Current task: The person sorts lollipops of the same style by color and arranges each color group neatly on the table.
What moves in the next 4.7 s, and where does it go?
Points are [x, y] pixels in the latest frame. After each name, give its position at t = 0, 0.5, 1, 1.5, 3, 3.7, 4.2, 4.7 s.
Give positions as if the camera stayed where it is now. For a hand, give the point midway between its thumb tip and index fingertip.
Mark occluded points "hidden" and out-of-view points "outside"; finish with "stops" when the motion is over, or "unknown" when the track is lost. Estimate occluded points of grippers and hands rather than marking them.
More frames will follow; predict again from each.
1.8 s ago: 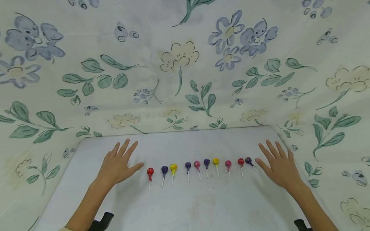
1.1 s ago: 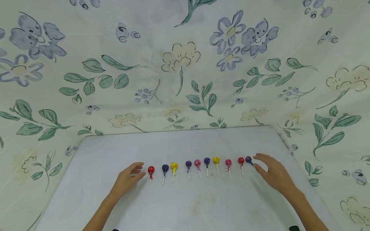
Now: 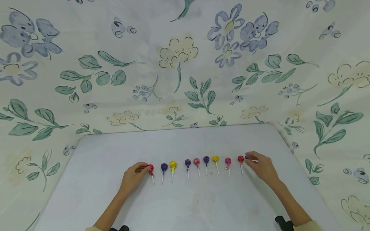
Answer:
red lollipop: [151, 171] [151, 171] [150, 172] [151, 172] [141, 159] stops
red lollipop: [241, 162] [241, 162] [241, 161] [241, 161] [240, 162] [226, 152] [197, 147] [177, 147]
left hand: [141, 165] [142, 165] [142, 166] [142, 167] [132, 154] stops
right hand: [235, 157] [232, 156] [230, 157] [230, 158] [229, 159] [216, 149] [189, 144] [169, 143]

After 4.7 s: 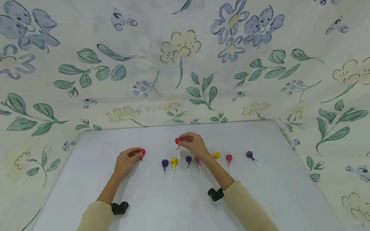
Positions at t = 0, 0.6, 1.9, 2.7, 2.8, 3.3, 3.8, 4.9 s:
red lollipop: [178, 144] [163, 146] [151, 154] stops
right hand: [170, 140] [154, 141] [143, 151] stops

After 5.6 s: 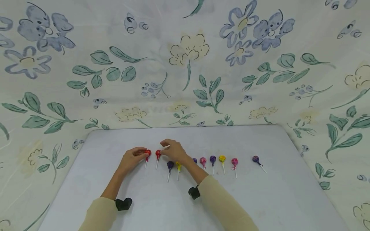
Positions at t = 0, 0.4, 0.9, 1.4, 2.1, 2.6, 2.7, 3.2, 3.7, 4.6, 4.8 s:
purple lollipop: [170, 167] [170, 167] [170, 167] [170, 167] [170, 167] [170, 166] [170, 166] [170, 167] [154, 168] [142, 175] [142, 175]
left hand: [139, 151] [139, 151] [138, 151] [145, 153] [161, 161] [163, 163] [163, 163] [162, 164] [147, 164] [134, 171] [134, 171]
right hand: [152, 147] [159, 144] [175, 147] [186, 152] [184, 157] [184, 158] stops

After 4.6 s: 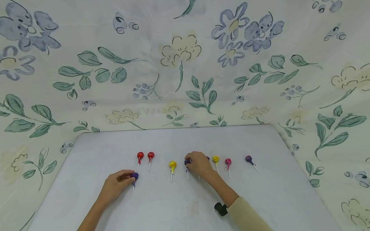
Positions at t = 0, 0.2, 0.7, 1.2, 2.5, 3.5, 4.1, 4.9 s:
purple lollipop: [187, 165] [186, 165] [185, 163] [167, 164] [148, 178] stops
right hand: [177, 162] [176, 162] [174, 159] [157, 161] [139, 174] [138, 174] [138, 170] [150, 165]

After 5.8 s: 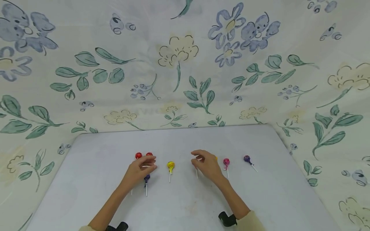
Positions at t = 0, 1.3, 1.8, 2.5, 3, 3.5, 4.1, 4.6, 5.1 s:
yellow lollipop: [171, 167] [171, 167] [171, 167] [165, 171] [138, 190] [133, 203] stops
yellow lollipop: hidden [213, 160] [213, 160] [214, 160] [214, 160] [214, 160] [204, 160] [176, 177] [156, 198]
left hand: [148, 161] [162, 163] [163, 164] [156, 167] [132, 185] [125, 198] stops
right hand: [183, 157] [203, 157] [202, 158] [203, 158] [203, 157] [203, 157] [193, 157] [167, 173] [147, 193]

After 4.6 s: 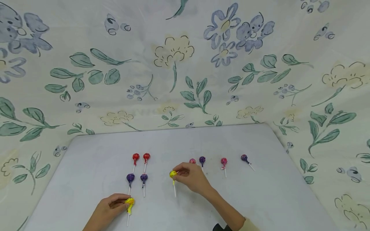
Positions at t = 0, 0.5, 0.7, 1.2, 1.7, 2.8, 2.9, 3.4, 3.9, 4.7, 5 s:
yellow lollipop: [173, 178] [153, 199] [149, 201] [145, 203] stops
left hand: [123, 199] [123, 199] [123, 199] [123, 199] [124, 199] [122, 197] [122, 197] [122, 197] [121, 196] [121, 186] [130, 178]
right hand: [164, 174] [144, 194] [140, 196] [137, 198] [136, 198] [136, 197] [136, 197] [136, 196] [137, 195] [156, 179] [172, 171]

